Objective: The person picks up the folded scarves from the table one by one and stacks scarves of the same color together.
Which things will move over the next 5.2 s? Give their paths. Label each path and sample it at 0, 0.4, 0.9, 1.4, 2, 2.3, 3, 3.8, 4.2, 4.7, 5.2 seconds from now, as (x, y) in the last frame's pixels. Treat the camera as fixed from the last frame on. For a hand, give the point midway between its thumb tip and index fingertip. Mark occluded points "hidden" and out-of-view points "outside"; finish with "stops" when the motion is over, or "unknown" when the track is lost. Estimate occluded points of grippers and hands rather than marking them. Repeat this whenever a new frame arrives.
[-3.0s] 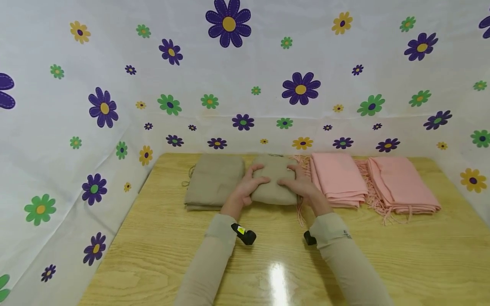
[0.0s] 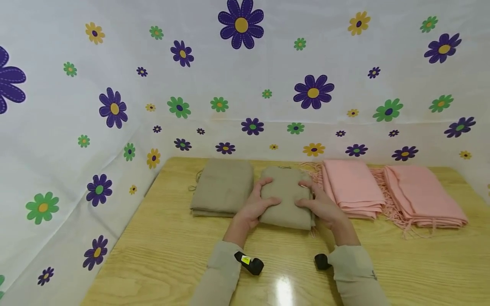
folded beige scarf: (286, 197) (289, 200) (289, 200) (290, 197) (294, 196) (294, 198) (306, 203) (298, 208) (292, 209) (287, 212) (283, 215)
left hand: (268, 186) (270, 187) (269, 187) (268, 183) (270, 180) (272, 179) (283, 186) (274, 190) (266, 190) (262, 191) (258, 193)
right hand: (286, 188) (289, 189) (289, 190) (291, 185) (296, 180) (295, 182) (306, 190) (298, 192) (296, 191) (293, 195) (289, 197)

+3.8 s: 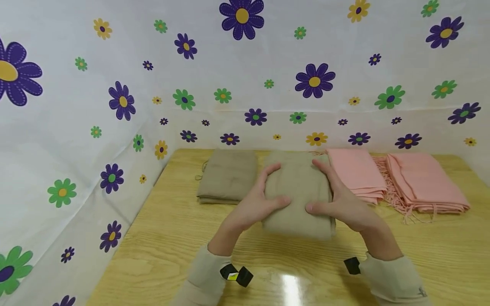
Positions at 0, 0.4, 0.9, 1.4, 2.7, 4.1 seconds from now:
folded beige scarf: (299, 195) (292, 195) (288, 198) (284, 200) (275, 218) (261, 236)
left hand: (276, 178) (268, 178) (264, 179) (260, 180) (255, 196) (247, 211)
right hand: (299, 179) (297, 178) (293, 182) (290, 184) (274, 204) (265, 221)

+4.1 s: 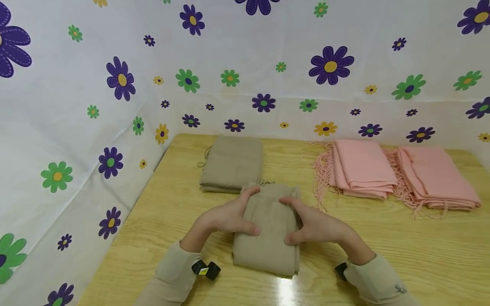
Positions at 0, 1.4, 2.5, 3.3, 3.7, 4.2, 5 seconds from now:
left hand: (253, 202) (252, 206) (250, 203) (240, 195) (236, 191) (225, 163) (219, 158)
right hand: (272, 213) (271, 216) (271, 217) (276, 212) (285, 188) (266, 165) (247, 163)

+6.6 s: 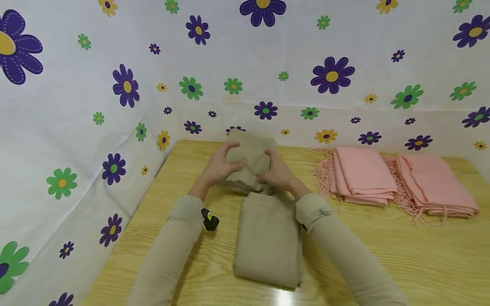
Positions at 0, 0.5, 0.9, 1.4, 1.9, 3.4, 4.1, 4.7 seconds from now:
folded beige scarf: (250, 161) (251, 160) (256, 158) (261, 160) (260, 174) (267, 184) (266, 192) (270, 212)
left hand: (233, 154) (236, 149) (239, 149) (242, 151) (238, 162) (239, 165) (239, 175) (247, 193)
right hand: (253, 163) (258, 157) (264, 157) (267, 158) (267, 169) (278, 174) (276, 180) (277, 199)

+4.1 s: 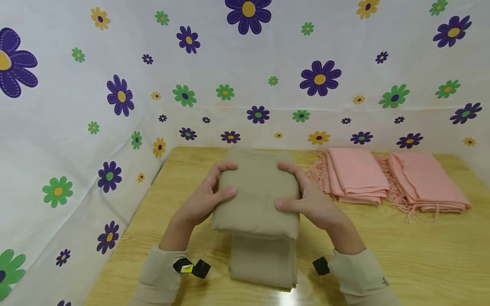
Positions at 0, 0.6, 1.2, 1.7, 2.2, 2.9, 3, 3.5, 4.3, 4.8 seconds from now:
folded beige scarf: (257, 194) (262, 213) (263, 225) (264, 220) (263, 231) (262, 236) (262, 236) (263, 239) (263, 236) (261, 232)
left hand: (231, 178) (240, 196) (239, 212) (240, 206) (235, 217) (240, 215) (241, 215) (243, 223) (242, 220) (242, 216)
right hand: (268, 181) (270, 200) (269, 213) (271, 208) (269, 218) (268, 224) (269, 224) (270, 232) (269, 231) (269, 226)

